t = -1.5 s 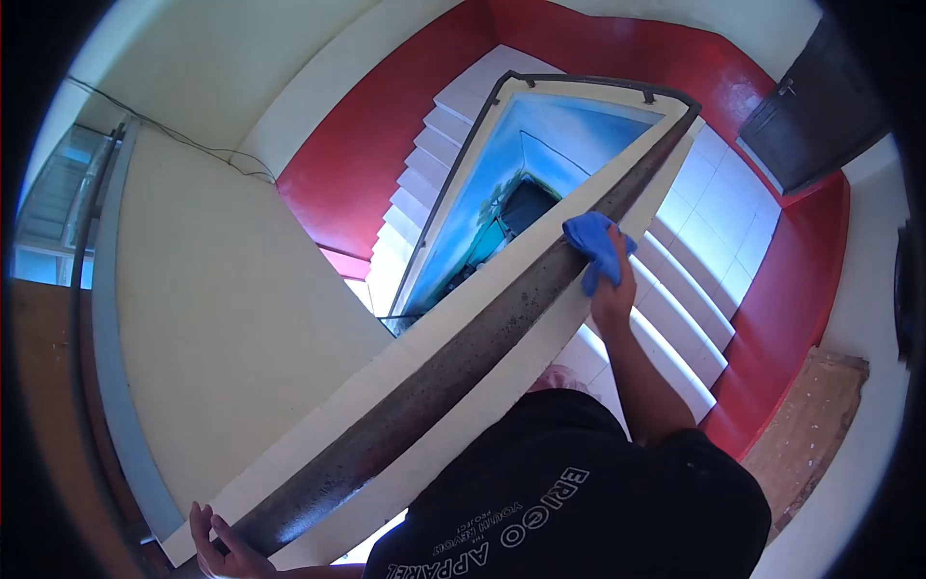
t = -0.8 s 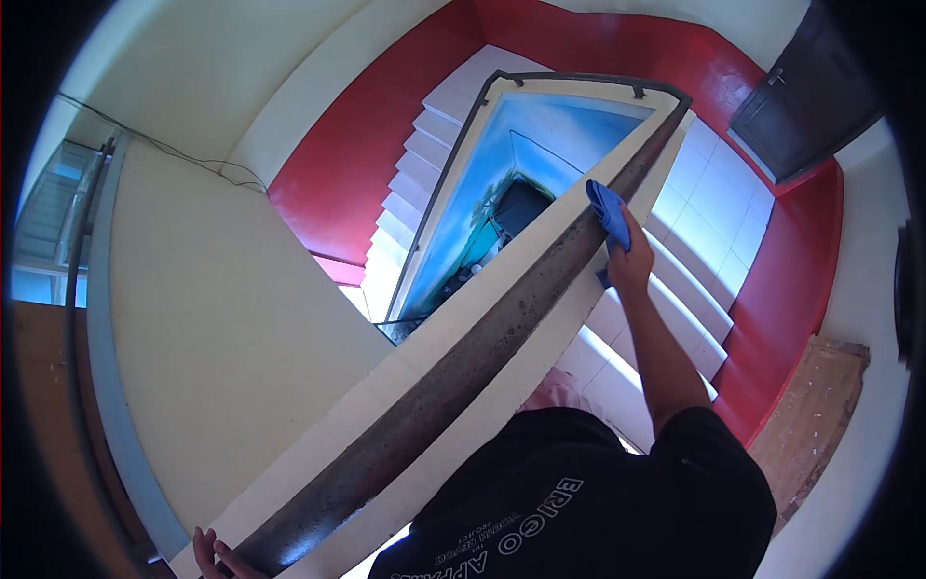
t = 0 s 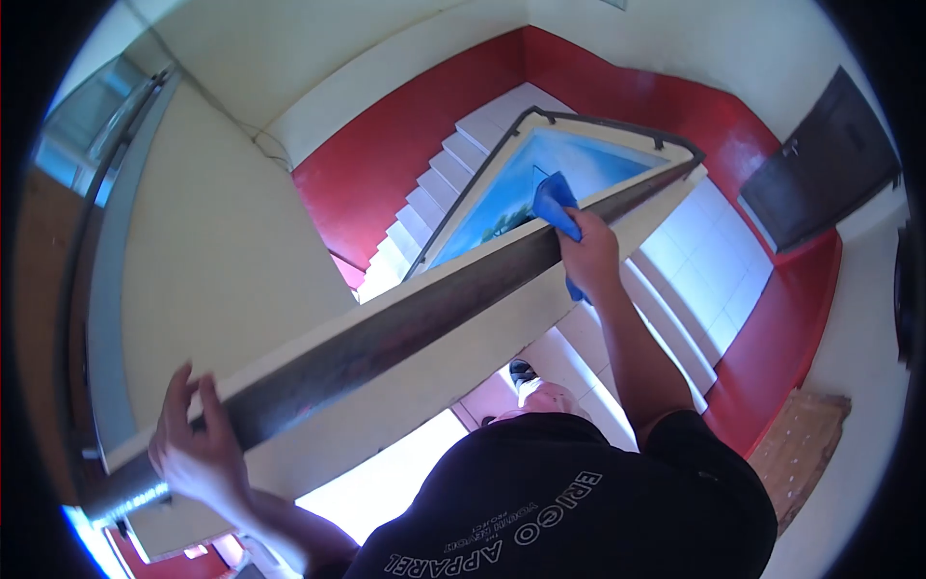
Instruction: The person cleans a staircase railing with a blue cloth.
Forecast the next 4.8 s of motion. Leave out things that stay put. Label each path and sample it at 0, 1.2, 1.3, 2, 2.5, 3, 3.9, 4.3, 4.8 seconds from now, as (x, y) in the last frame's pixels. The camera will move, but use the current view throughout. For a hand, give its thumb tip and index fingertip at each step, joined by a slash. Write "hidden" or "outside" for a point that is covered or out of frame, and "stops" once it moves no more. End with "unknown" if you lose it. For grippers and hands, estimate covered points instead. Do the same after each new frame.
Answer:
blue cloth: (556, 206) (160, 478) (161, 453) (158, 495) (192, 453) (294, 407) (515, 264) (526, 253) (552, 222)
left hand: (202, 381)/(182, 370) (121, 485)/(108, 478) (127, 488)/(108, 480) (142, 491)/(130, 480) (188, 451)/(184, 447) (370, 358)/(359, 372) (545, 244)/(530, 250) (572, 234)/(570, 233) (590, 225)/(583, 215)
right hand: (560, 229)/(561, 213) (143, 422)/(116, 395) (148, 420)/(124, 389) (234, 436)/(218, 395) (373, 373)/(361, 348) (472, 313)/(463, 260) (596, 253)/(598, 206) (595, 236)/(590, 203) (594, 231)/(589, 199)

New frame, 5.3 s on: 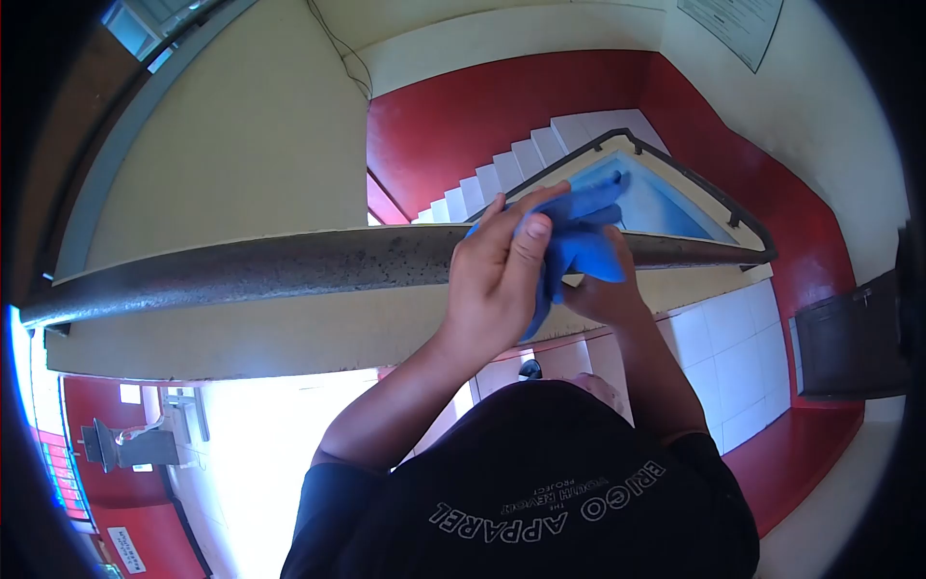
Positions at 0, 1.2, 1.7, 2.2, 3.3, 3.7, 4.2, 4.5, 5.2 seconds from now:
blue cloth: (572, 234) (671, 327) (680, 395) (655, 410) (449, 250) (471, 231) (456, 244) (539, 244) (541, 253)
left hand: (548, 219)/(564, 197) (535, 183)/(651, 257) (642, 369)/(652, 362) (617, 398)/(615, 387) (357, 216)/(342, 209) (343, 220)/(342, 196) (339, 225)/(344, 201) (337, 217)/(342, 205) (345, 213)/(351, 205)
right hand: (541, 280)/(549, 222) (734, 319)/(690, 289) (720, 398)/(721, 369) (698, 412)/(717, 384) (457, 210)/(465, 216) (418, 227)/(405, 235) (380, 214)/(379, 260) (525, 267)/(490, 255) (509, 276)/(527, 218)

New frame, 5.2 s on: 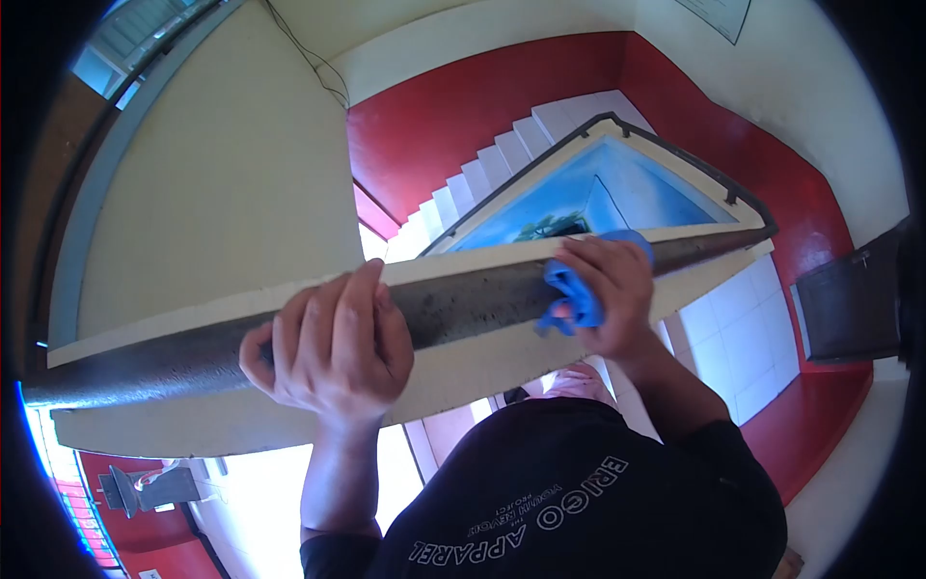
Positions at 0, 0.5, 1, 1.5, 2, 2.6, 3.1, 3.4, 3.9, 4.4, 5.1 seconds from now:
blue cloth: (579, 289) (681, 268) (670, 263) (692, 250) (727, 245) (693, 234) (680, 265) (713, 263) (703, 237) (729, 242) (695, 239)
left hand: (363, 283)/(368, 270) (375, 282)/(374, 281) (387, 278)/(368, 268) (359, 277)/(342, 269) (423, 255)/(406, 238) (426, 260)/(405, 240) (429, 262)/(403, 238) (431, 260)/(404, 236) (431, 259)/(397, 239) (500, 233)/(430, 221) (426, 252)/(402, 227)
right hand: (545, 315)/(562, 252) (681, 259)/(694, 236) (642, 295)/(648, 258) (665, 280)/(673, 246) (754, 234)/(738, 238) (694, 214)/(690, 228) (659, 290)/(668, 263) (690, 269)/(706, 255) (685, 250)/(687, 229) (746, 239)/(738, 239) (674, 272)/(680, 244)

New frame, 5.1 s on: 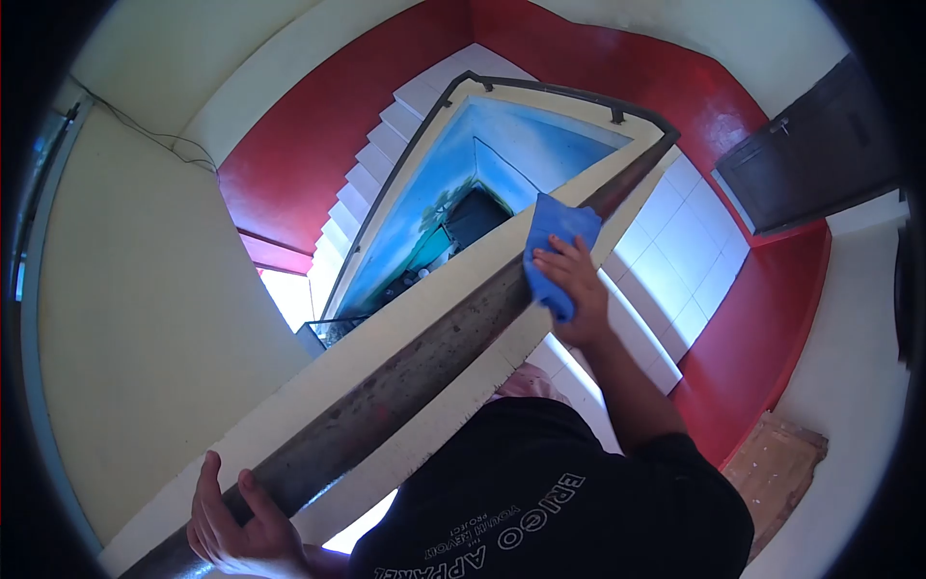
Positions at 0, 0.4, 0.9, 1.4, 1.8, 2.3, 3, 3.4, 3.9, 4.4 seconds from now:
blue cloth: (557, 246) (517, 284) (384, 439) (413, 399) (416, 376) (233, 411) (504, 344) (499, 318) (579, 230) (604, 210)
left hand: (232, 471)/(206, 457) (263, 470)/(224, 460) (301, 502)/(244, 488) (295, 499)/(247, 493) (297, 495)/(247, 489) (284, 493)/(230, 479) (298, 487)/(241, 474) (329, 485)/(258, 477) (330, 469)/(263, 467) (340, 459)/(270, 462)
right hand: (542, 295)/(536, 266) (501, 316)/(487, 293) (405, 452)/(367, 451) (421, 418)/(395, 404) (385, 386)/(402, 350) (233, 440)/(270, 413) (470, 387)/(448, 377) (489, 369)/(470, 347) (574, 270)/(557, 242) (592, 245)/(588, 221)

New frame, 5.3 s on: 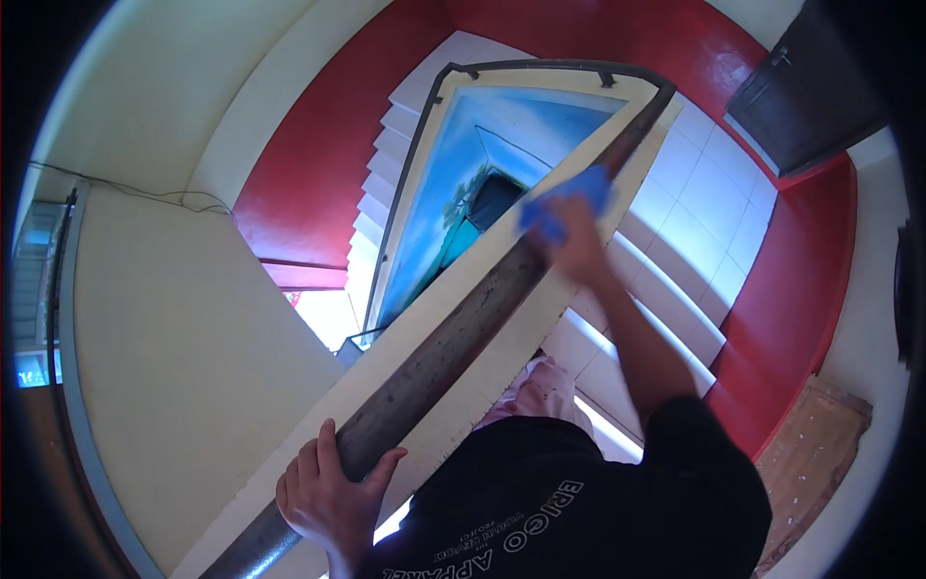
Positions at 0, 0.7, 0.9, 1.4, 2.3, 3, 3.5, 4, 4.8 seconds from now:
blue cloth: (564, 203) (555, 234) (613, 183) (577, 227) (564, 184) (561, 175) (552, 185) (573, 191) (595, 204)
right hand: (535, 233)/(534, 213) (539, 274)/(543, 245) (610, 181)/(602, 180) (604, 219)/(579, 204) (599, 190)/(577, 178) (551, 175)/(578, 177) (540, 183)/(570, 202) (560, 199)/(573, 191) (655, 194)/(610, 166)

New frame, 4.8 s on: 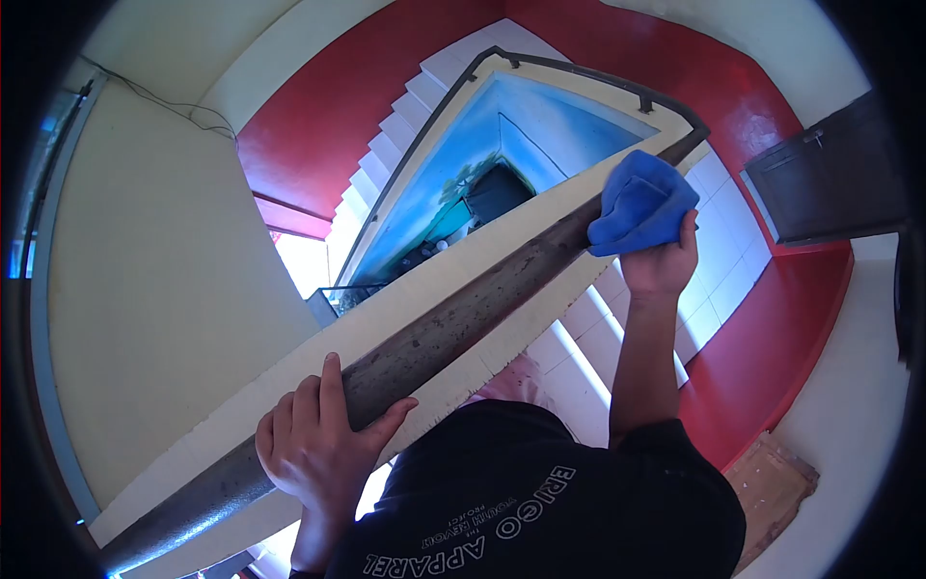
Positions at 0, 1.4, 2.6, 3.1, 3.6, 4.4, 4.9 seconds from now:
blue cloth: (639, 206) (506, 277) (216, 519) (231, 477) (495, 297) (152, 555) (200, 505)
left hand: (406, 402)/(326, 367) (392, 416)/(327, 378) (217, 510)/(171, 511) (218, 513)/(173, 513) (221, 508)/(170, 510) (180, 530)/(123, 554) (194, 526)/(132, 530)
right hand: (695, 212)/(662, 177) (492, 295)/(498, 263) (229, 517)/(199, 515) (236, 487)/(229, 465) (472, 313)/(491, 288) (163, 558)/(140, 553) (244, 515)/(200, 508)

